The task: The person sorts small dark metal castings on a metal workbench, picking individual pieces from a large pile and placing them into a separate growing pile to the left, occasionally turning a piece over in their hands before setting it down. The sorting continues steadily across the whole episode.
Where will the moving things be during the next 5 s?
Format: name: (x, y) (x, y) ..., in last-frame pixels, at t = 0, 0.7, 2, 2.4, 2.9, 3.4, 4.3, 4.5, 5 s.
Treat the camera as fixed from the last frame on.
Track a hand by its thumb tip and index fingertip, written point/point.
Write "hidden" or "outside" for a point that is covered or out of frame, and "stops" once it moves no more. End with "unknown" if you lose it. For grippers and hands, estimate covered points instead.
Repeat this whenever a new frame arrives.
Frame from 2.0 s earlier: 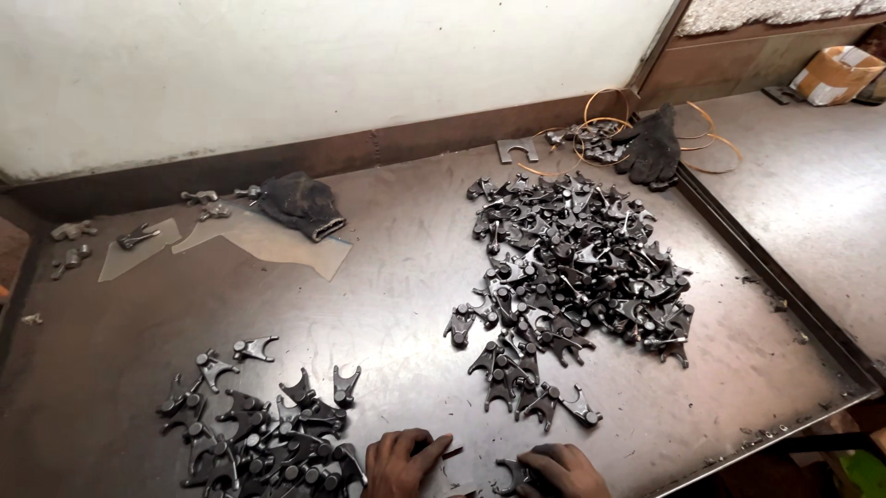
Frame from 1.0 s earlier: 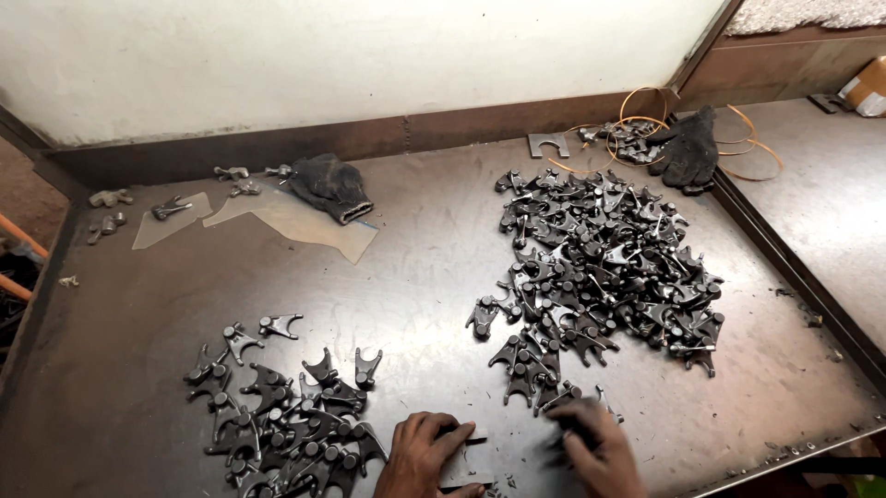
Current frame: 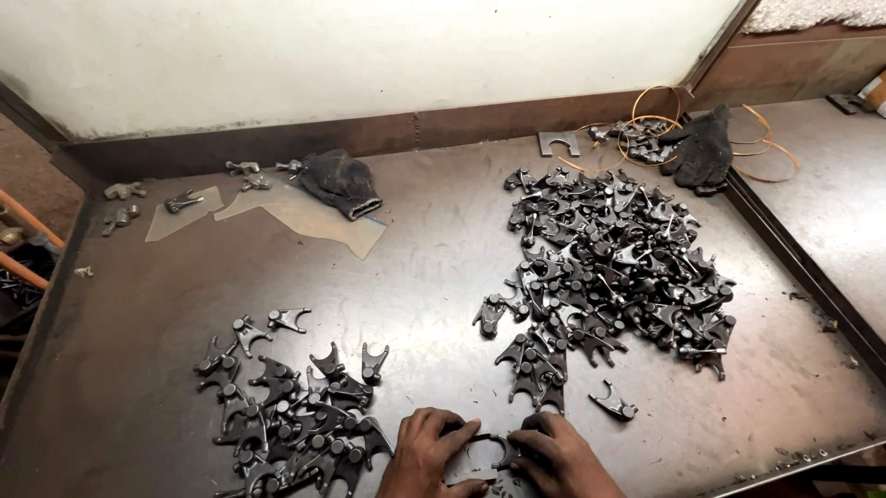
dark forked metal casting: (504, 451) (631, 436) hidden hidden hidden hidden hidden hidden hidden
shiny forked metal casting: (613, 403) (613, 403) (533, 456) (510, 456) (494, 450) (586, 415) hidden hidden hidden
dark forked metal casting: hidden hidden (548, 397) (548, 397) (548, 397) (548, 397) (504, 444) stops
right hand: (515, 463)/(512, 434) (634, 427)/(624, 393) (554, 476)/(537, 435) (548, 469)/(510, 432) (531, 463)/(501, 429) (570, 419)/(565, 394) (518, 452)/(505, 422) (529, 461)/(502, 424) (516, 460)/(504, 425)

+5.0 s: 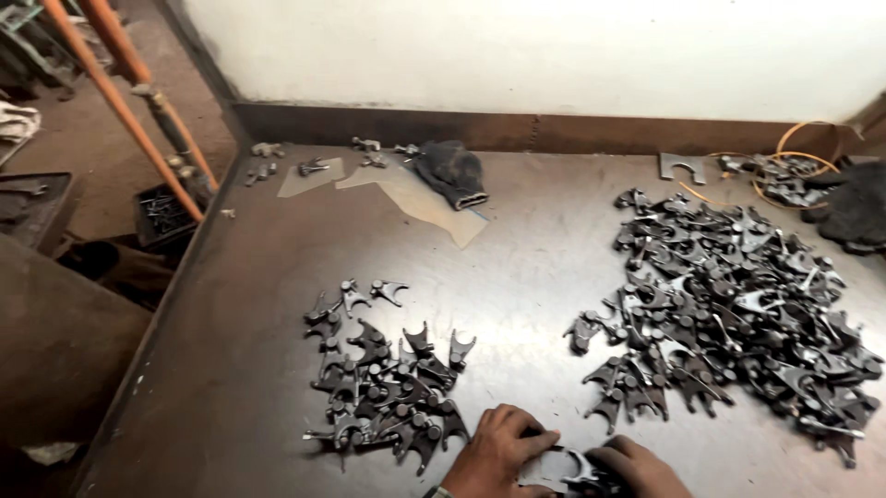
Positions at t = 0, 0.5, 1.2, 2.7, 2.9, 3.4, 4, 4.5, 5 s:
dark forked metal casting: (605, 411) (603, 419) (601, 432) hidden hidden hidden hidden hidden hidden
dark forked metal casting: hidden hidden hidden (635, 405) (637, 429) (586, 464) (566, 462) hidden hidden
dark forked metal casting: (604, 375) (604, 375) (604, 375) (604, 375) (604, 375) (604, 375) (604, 375) (595, 383) (585, 453)
right hand: (590, 486)/(582, 445) (516, 418)/(507, 356) (616, 451)/(611, 420) (638, 410)/(615, 381) (642, 432)/(631, 400) (593, 480)/(594, 448) (579, 483)/(575, 445) (613, 401)/(602, 375) (590, 470)/(590, 434)

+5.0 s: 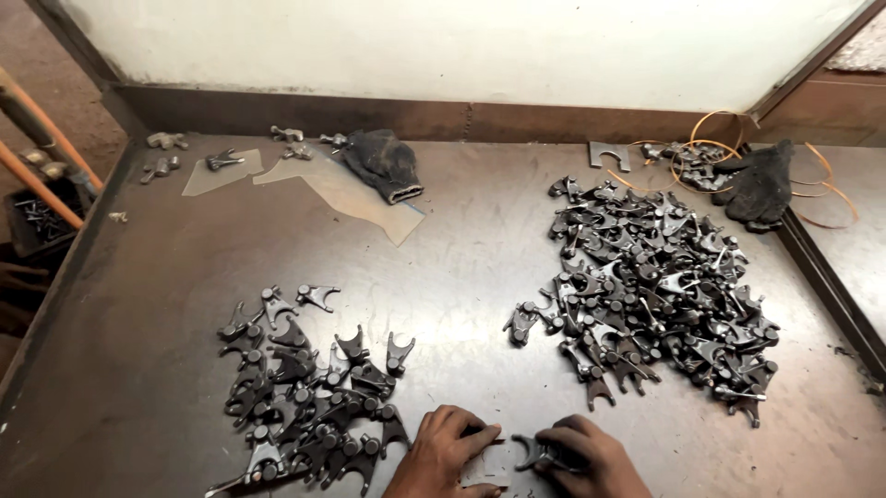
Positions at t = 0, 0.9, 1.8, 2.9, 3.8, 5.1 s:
dark forked metal casting: (534, 451) (554, 425) hidden hidden hidden hidden
dark forked metal casting: hidden hidden hidden (611, 464) (611, 464) outside
left hand: (494, 496)/(494, 431) (498, 484)/(494, 428) (498, 452)/(514, 436) outside outside outside
right hand: (541, 467)/(539, 431) (541, 444)/(542, 415) (600, 468)/(581, 427) outside outside outside

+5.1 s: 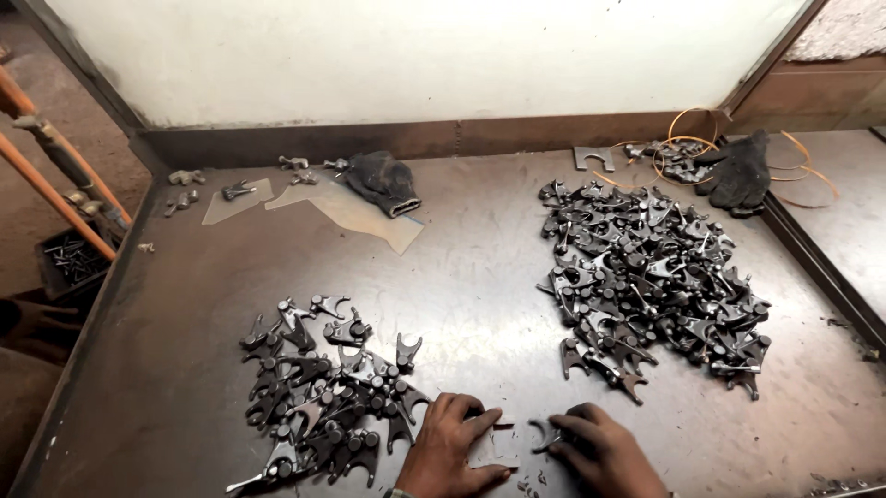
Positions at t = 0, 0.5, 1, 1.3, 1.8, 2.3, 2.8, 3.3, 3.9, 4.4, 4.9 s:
shiny forked metal casting: hidden hidden hidden hidden (601, 379) (551, 425) (535, 429) hidden hidden hidden hidden
shiny forked metal casting: hidden hidden hidden hidden (546, 356) (546, 356) (546, 356) (546, 356) (553, 416) (534, 436) (602, 417)
left hand: (504, 477)/(496, 414) (499, 464)/(493, 404) (510, 396)/(521, 381) (509, 392)/(520, 380) (499, 403)/(508, 388) (508, 439)/(501, 397) (516, 461)/(503, 401) stops
right hand: (555, 449)/(552, 417) (553, 424)/(551, 396) (529, 264)/(556, 233) (526, 293)/(538, 262) (583, 387)/(590, 361) (559, 448)/(566, 419) (545, 443)/(542, 415) (547, 391)/(551, 359) (563, 431)/(566, 399) (549, 441)/(548, 414) (586, 412)/(585, 386)

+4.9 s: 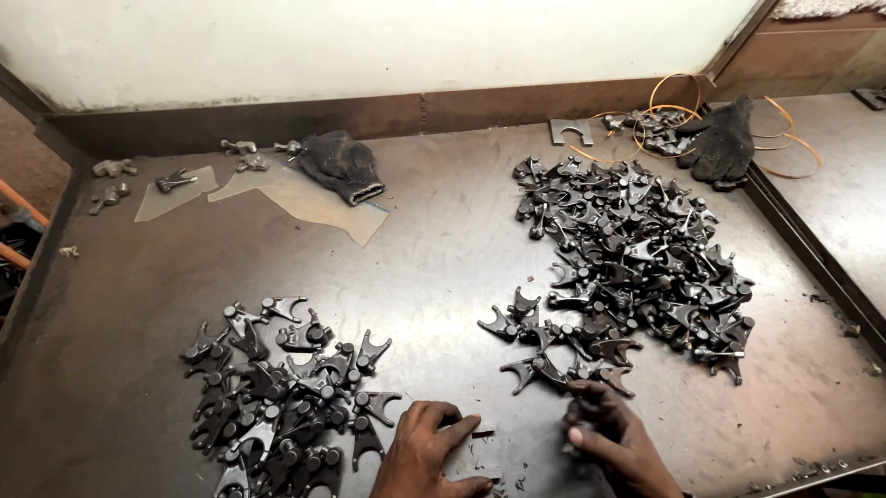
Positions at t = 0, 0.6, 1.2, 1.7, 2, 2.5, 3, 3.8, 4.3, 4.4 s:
dark forked metal casting: (552, 373) (548, 426) (516, 450) (568, 437) hidden hidden hidden hidden hidden hidden
shiny forked metal casting: (522, 371) (522, 371) (522, 371) (522, 371) (515, 386) (510, 449) (503, 453) hidden hidden hidden
right hand: (563, 429)/(562, 397) (553, 428)/(551, 410) (526, 465)/(522, 428) (559, 432)/(550, 406) (515, 403)/(528, 381) (524, 464)/(523, 429) (517, 468)/(513, 433) (511, 378)/(511, 348) (576, 429)/(588, 401) (575, 430)/(587, 405)

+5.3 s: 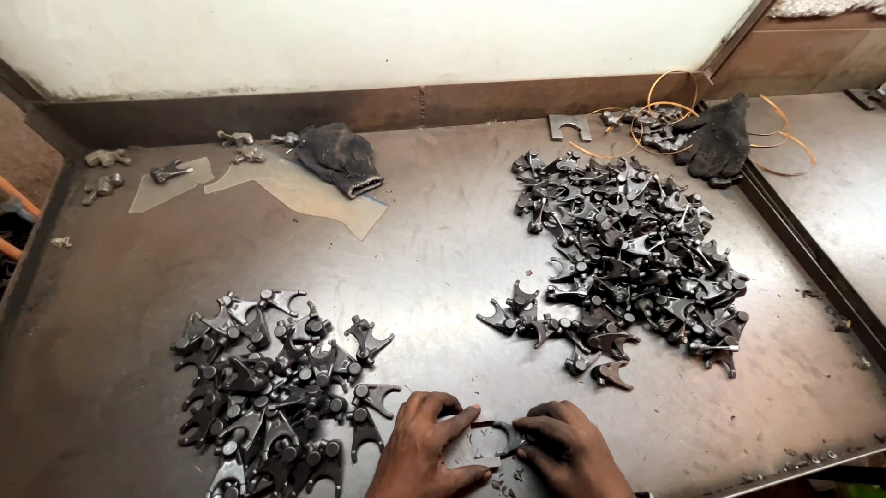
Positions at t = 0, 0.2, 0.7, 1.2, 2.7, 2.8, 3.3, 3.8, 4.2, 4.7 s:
shiny forked metal casting: (583, 362) (583, 362) (554, 394) (520, 435) hidden hidden hidden hidden hidden hidden
brownish forked metal casting: (611, 373) (611, 373) (611, 373) (611, 373) (551, 424) (545, 429) (503, 433) hidden hidden hidden
dark forked metal casting: (498, 320) (498, 320) (498, 320) (498, 320) (498, 320) (498, 320) (498, 320) (498, 320) (498, 338) (526, 376)
dark forked metal casting: (522, 299) (522, 299) (522, 299) (522, 299) (522, 299) (522, 299) (522, 299) (522, 299) (518, 309) (545, 337)
left hand: (484, 479)/(475, 412) (482, 477)/(475, 410) (485, 474)/(473, 408) (488, 474)/(477, 408) (487, 469)/(478, 406) (487, 470)/(477, 406) (483, 469)/(479, 407) (468, 445)/(482, 412) (474, 431)/(483, 405) (496, 453)/(483, 408)
right hand: (519, 454)/(518, 424) (516, 448)/(513, 421) (546, 409)/(553, 389) (529, 446)/(531, 414) (565, 437)/(572, 412) (566, 446)/(556, 407) (525, 447)/(510, 413) (427, 402)/(416, 328) (486, 341)/(493, 313) (549, 398)/(549, 358)

